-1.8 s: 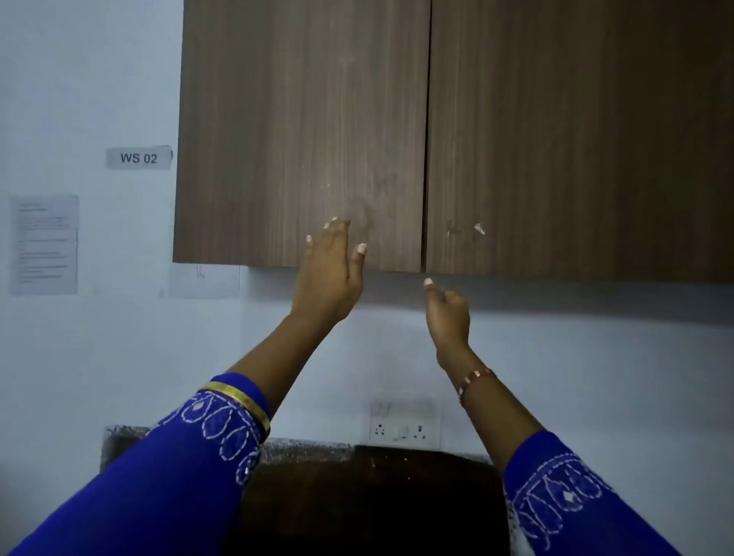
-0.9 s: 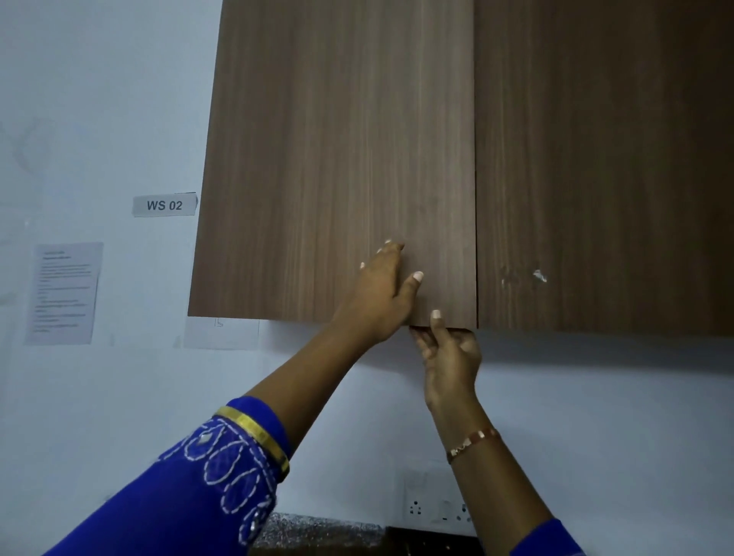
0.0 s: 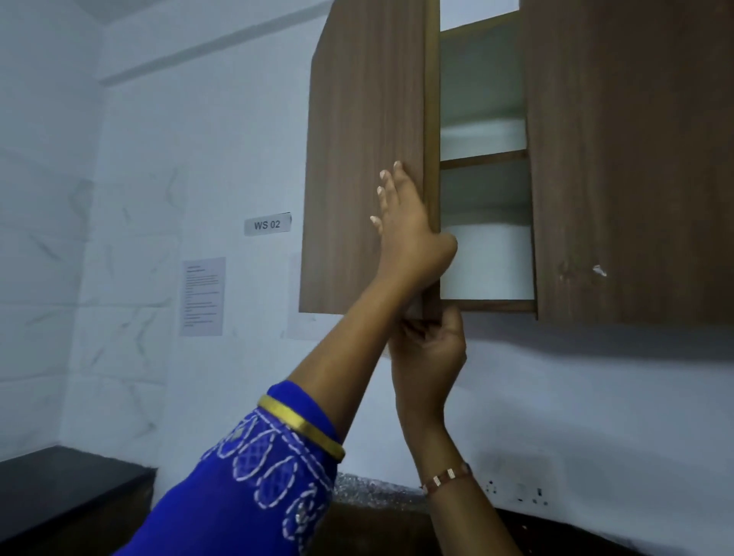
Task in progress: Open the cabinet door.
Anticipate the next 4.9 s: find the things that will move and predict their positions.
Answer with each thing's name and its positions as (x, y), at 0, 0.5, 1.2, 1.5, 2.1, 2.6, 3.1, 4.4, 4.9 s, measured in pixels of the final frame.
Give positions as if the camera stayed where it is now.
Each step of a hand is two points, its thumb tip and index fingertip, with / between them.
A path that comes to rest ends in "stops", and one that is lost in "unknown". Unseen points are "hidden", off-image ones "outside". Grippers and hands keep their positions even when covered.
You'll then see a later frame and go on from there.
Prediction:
wooden cabinet door with white inner face: (367, 149) (195, 126) (174, 154) (195, 163) (195, 163) (195, 163) hidden hidden hidden
wooden cabinet door with white inner face: (633, 155) (633, 155) (633, 155) (633, 155) (633, 155) (633, 155) (613, 232) hidden hidden
left hand: (432, 245)/(391, 164) (136, 228)/(143, 174) (45, 225)/(43, 190) (80, 235)/(61, 147) (458, 290)/(450, 235) (523, 325)/(512, 293) (534, 272)/(521, 250) outside unknown
right hand: (387, 310)/(409, 307) (137, 291)/(181, 245) (110, 318)/(125, 265) (185, 331)/(190, 287) (486, 344)/(493, 306) (603, 361)/(608, 312) (574, 329)/(581, 275) outside unknown

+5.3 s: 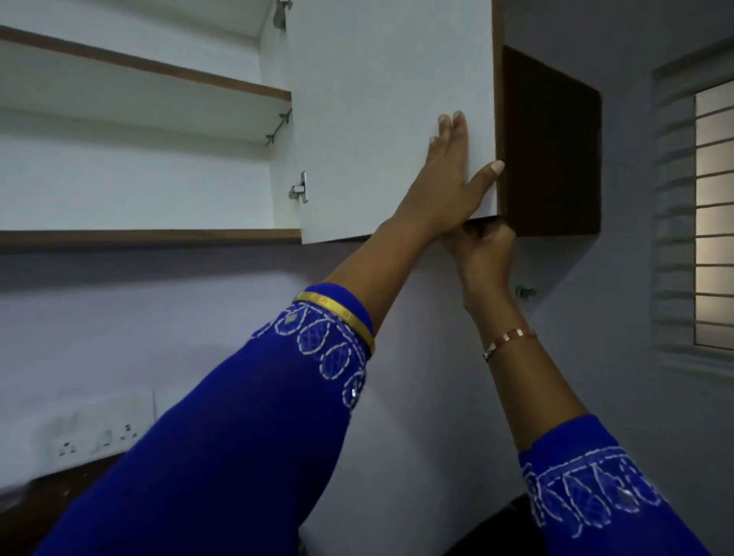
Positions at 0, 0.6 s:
wooden cabinet door with white inner face: (392, 97) (308, 212)
left hand: (494, 165)/(452, 117) (204, 310)/(203, 270)
right hand: (447, 220)/(456, 215) (229, 320)/(246, 302)

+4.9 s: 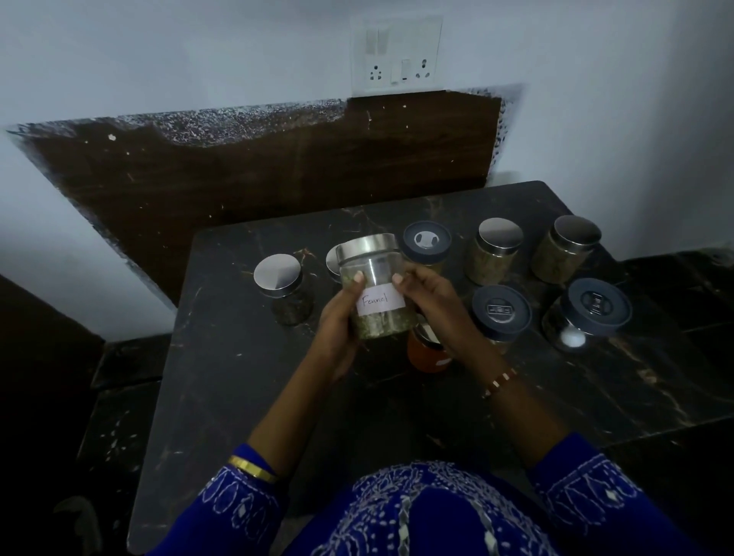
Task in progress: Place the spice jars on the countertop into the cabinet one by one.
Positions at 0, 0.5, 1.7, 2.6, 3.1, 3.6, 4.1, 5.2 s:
steel-lidded glass jar of fennel: (376, 288) (332, 89) outside outside outside stops
steel-lidded glass jar of red chilli powder: (430, 349) (430, 349) (430, 349) (430, 349) (430, 349) (430, 349) (430, 349) (410, 296)
left hand: (364, 278)/(384, 275) (318, 62)/(343, 74) unknown
right hand: (395, 279)/(386, 266) (343, 84)/(335, 54) unknown

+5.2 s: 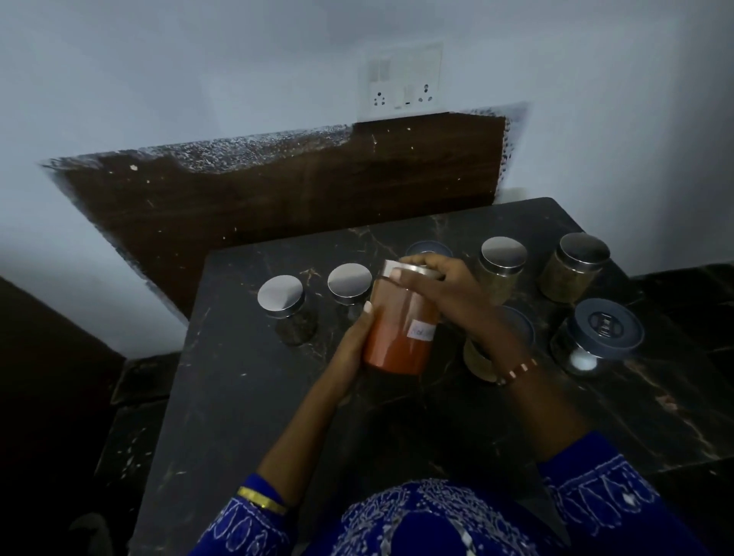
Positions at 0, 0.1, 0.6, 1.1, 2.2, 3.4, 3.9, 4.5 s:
steel-lidded glass jar of red chilli powder: (404, 320) (403, 316) (372, 254) outside outside outside stops
left hand: (389, 304)/(399, 300) (403, 313)/(396, 294) (348, 233)/(372, 239) outside outside outside outside (443, 254)/(457, 235)
right hand: (393, 274)/(399, 259) (384, 266)/(400, 253) (387, 242)/(386, 218) outside outside outside outside (483, 301)/(498, 279)

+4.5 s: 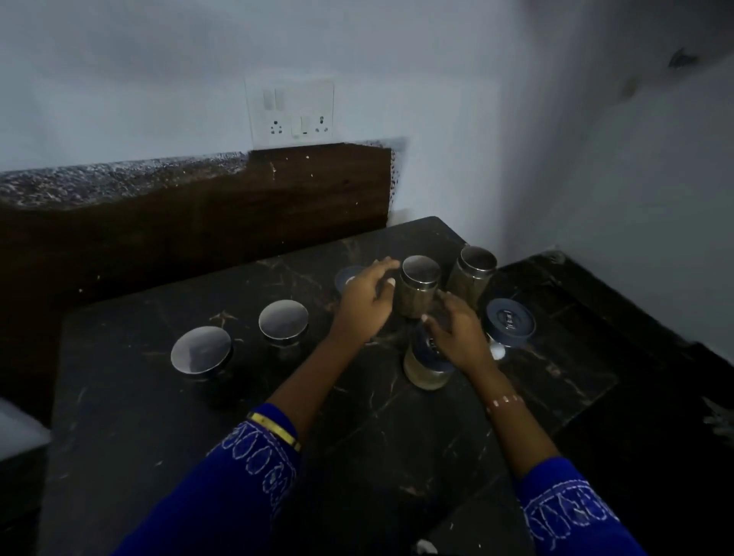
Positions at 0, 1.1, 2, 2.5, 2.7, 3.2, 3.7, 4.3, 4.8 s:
grey-lidded jar of garam masala: (429, 358) (439, 294) (433, 277) (396, 262) (385, 227) outside outside outside outside
left hand: (388, 282)/(395, 261) (465, 300)/(435, 281) (409, 273)/(435, 274) (391, 249)/(387, 256) (371, 215)/(380, 223) outside unknown
right hand: (425, 319)/(431, 296) (476, 251)/(462, 255) (465, 267)/(458, 240) (428, 256)/(417, 237) (416, 227)/(407, 203) outside outside outside outside

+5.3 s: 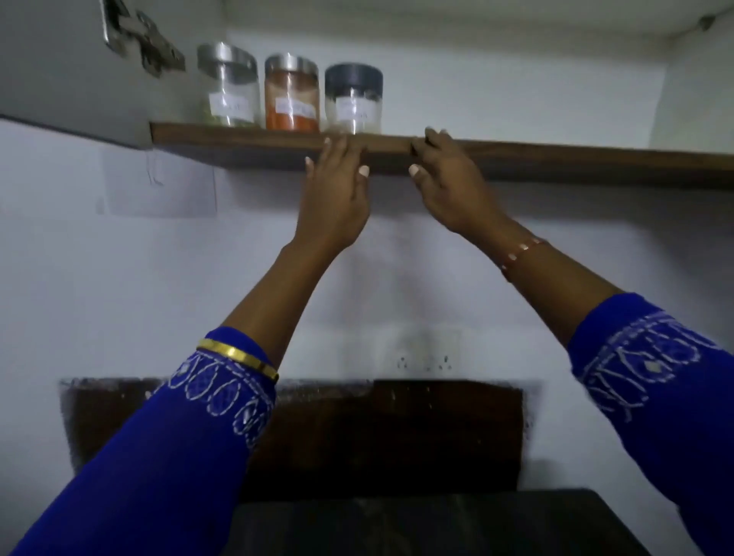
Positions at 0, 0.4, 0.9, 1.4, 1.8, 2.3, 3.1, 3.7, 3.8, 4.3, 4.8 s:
grey-lidded jar of black pepper with white spoon: outside outside outside outside outside outside (544, 409) (523, 89) (509, 67) (437, 97) (427, 105)
left hand: (362, 165)/(363, 144) (427, 389)/(434, 359) outside outside outside outside (602, 457)/(541, 406) (529, 100)/(483, 54) (510, 79)/(476, 30) (426, 128)/(419, 89) (413, 125)/(401, 132)
right hand: (413, 166)/(415, 141) (507, 445)/(511, 391) outside outside outside outside (608, 429)/(591, 374) (538, 90)/(550, 53) (518, 68)/(532, 27) (443, 110)/(438, 101) (453, 128)/(452, 142)

